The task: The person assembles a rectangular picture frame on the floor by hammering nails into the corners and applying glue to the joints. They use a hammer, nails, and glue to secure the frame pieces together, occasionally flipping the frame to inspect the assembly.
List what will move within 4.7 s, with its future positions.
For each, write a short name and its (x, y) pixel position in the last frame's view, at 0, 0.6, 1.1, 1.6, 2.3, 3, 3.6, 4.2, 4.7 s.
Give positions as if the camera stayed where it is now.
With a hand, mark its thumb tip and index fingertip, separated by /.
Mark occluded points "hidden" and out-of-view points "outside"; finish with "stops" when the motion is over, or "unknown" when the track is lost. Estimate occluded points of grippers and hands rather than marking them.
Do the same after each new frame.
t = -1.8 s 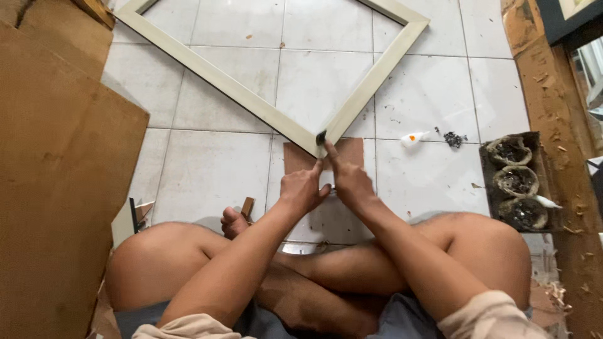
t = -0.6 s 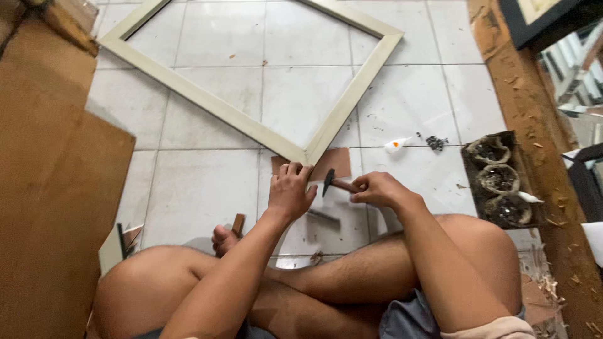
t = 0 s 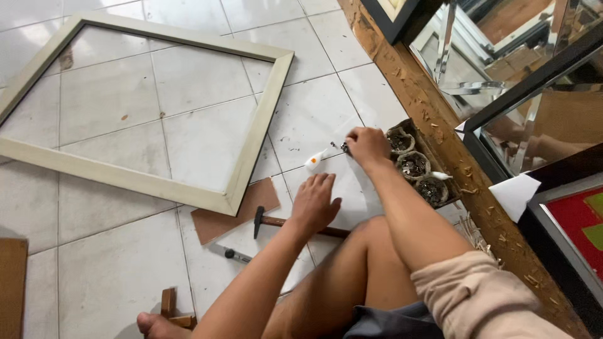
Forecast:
small hammer with wooden handle: (287, 224) (287, 224) (287, 224) (287, 224) (287, 224) (281, 222) (244, 208) (244, 211) (244, 215)
small metal nail: hidden hidden hidden (218, 196) (208, 201) (206, 209) (206, 209) hidden hidden
left hand: (339, 200)/(334, 176) (278, 225)/(275, 203) (242, 247)/(227, 218) (232, 232)/(208, 209) (237, 243)/(212, 208) (235, 243)/(213, 209) (236, 241)/(220, 211) (235, 247)/(220, 214) (234, 244)/(219, 210)
right hand: (347, 143)/(347, 140) (333, 139)/(334, 138) (232, 195)/(236, 189) (225, 192)/(223, 187) (216, 202)/(216, 199) (275, 233)/(281, 225) (229, 217)/(211, 196) stops

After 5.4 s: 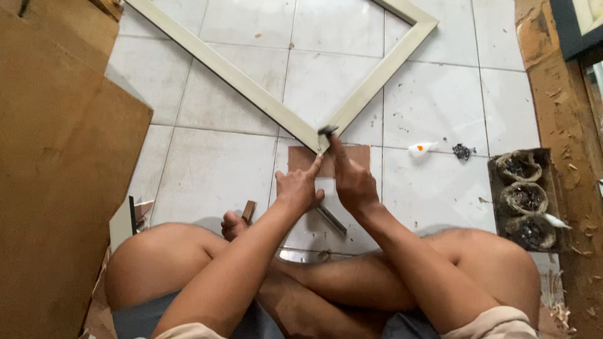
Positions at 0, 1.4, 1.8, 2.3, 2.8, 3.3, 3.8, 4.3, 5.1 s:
small hammer with wooden handle: (343, 160) (370, 201) stops
left hand: (321, 192)/(320, 156) (303, 147)/(315, 135) (415, 159)/(427, 140) (435, 198)/(443, 177) (437, 201)/(444, 177) (357, 205)/(356, 180) (317, 167)/(316, 147) (319, 182)/(327, 157) (319, 187)/(326, 162)
right hand: (338, 163)/(333, 131) (388, 177)/(383, 166) (478, 147)/(479, 141) (486, 147)/(482, 139) (469, 143)/(467, 140) (476, 155)/(475, 145) (461, 147)/(459, 144) (346, 132)/(344, 126) (330, 149)/(331, 123)

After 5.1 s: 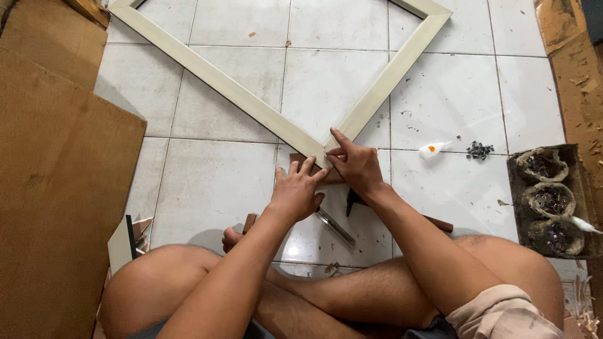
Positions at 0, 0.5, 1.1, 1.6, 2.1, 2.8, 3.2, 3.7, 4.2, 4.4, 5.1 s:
small hammer with wooden handle: (366, 202) (366, 202) (366, 202) (366, 202) (366, 202) (366, 202) (366, 202) (366, 202) (366, 202) (391, 205) (355, 173)
left hand: (321, 198)/(327, 171) (320, 198)/(325, 173) (320, 198)/(326, 172) (320, 198)/(326, 172) (320, 198)/(325, 173) (320, 198)/(327, 171) (320, 198)/(327, 171) (320, 198)/(327, 170) (323, 206)/(326, 172) (324, 207)/(326, 173) (328, 208)/(326, 171)
right hand: (331, 157)/(330, 129) (326, 158)/(323, 152) (332, 160)/(333, 158) (331, 158)/(329, 151) (331, 161)/(324, 157) (330, 157)/(332, 154) (330, 157)/(332, 153) (331, 157)/(333, 154) (353, 180)/(367, 176) (369, 211)/(380, 196) (351, 180)/(338, 154)

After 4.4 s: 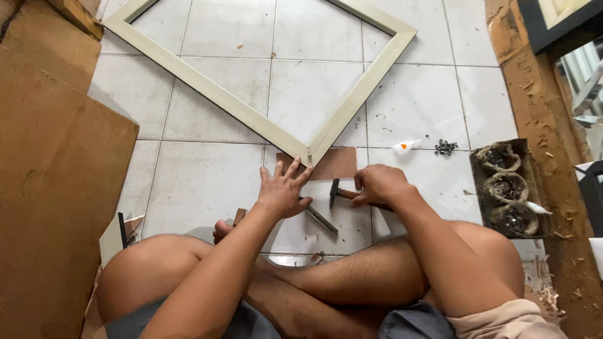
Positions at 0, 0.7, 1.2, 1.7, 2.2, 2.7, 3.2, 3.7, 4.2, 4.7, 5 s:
small hammer with wooden handle: (372, 201) (338, 174) (336, 163) (348, 164) (337, 176) (333, 178) (339, 169) (335, 168) (333, 171) (348, 178) (358, 199)
left hand: (310, 200)/(311, 169) (314, 202)/(311, 167) (318, 206)/(312, 168) (326, 216)/(309, 180) (322, 209)/(310, 173) (313, 201)/(314, 171) (311, 200)/(313, 170) (310, 200)/(313, 170) (312, 200)/(313, 171) (310, 201)/(313, 171) (274, 187)/(274, 182)
right hand: (351, 202)/(360, 189) (333, 170)/(321, 148) (330, 161)/(322, 134) (343, 160)/(340, 138) (330, 174)/(320, 152) (327, 173)/(317, 152) (333, 165)/(327, 136) (327, 167)/(319, 136) (326, 170)/(316, 143) (338, 186)/(336, 171) (333, 204)/(338, 186)

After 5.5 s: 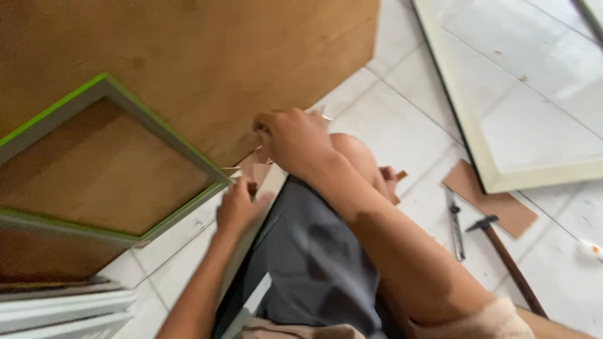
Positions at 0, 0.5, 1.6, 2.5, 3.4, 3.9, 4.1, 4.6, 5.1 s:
brown triangular board piece: hidden hidden hidden (257, 166) outside (513, 181) (512, 183) (502, 181) (505, 182)
brown triangular board piece: hidden hidden (235, 186) (213, 178) (471, 221) (458, 228) stops
brown triangular board piece: hidden hidden hidden (233, 185) (452, 218) (459, 217) stops
cream and black moulding strip: (253, 226) (260, 239) (352, 135) stops
left hand: (273, 196)/(252, 186) (278, 219)/(267, 209) (239, 191)/(233, 191) (222, 170)/(201, 179) (470, 206)/(482, 206) (494, 174)/(509, 157) (493, 200)/(512, 172) (475, 207)/(499, 174) (475, 207)/(504, 177)
right hand: (259, 132)/(267, 134) (255, 170)/(251, 153) (243, 155)/(248, 157) (265, 172)/(260, 167) outside (527, 185)/(527, 177) (518, 184)/(525, 173) (519, 187)/(523, 180) (523, 188)/(527, 183)

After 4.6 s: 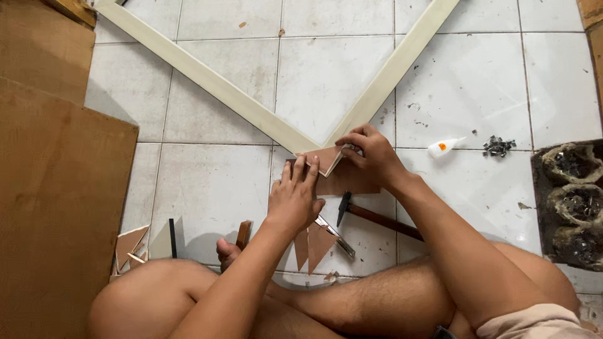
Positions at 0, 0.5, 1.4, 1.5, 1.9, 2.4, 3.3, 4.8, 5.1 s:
white glue bottle with orange label: (443, 147) (443, 147) (443, 147) (443, 147) (443, 147) (440, 145) (377, 153) (366, 155) (363, 153)
left hand: (322, 204)/(315, 158) (322, 203)/(321, 158) (332, 196)/(327, 155) (332, 195)/(328, 156) (335, 192)/(330, 157) (332, 182)/(330, 160) (325, 180)/(334, 155) (332, 189)/(334, 153) (331, 191)/(334, 154)
right hand: (342, 150)/(339, 142) (346, 149)/(344, 142) (345, 149)/(345, 143) (346, 149)/(345, 143) (440, 118)/(437, 108) (448, 138)/(461, 160) (373, 163)/(375, 151) (363, 162)/(364, 154) (360, 161)/(363, 157)

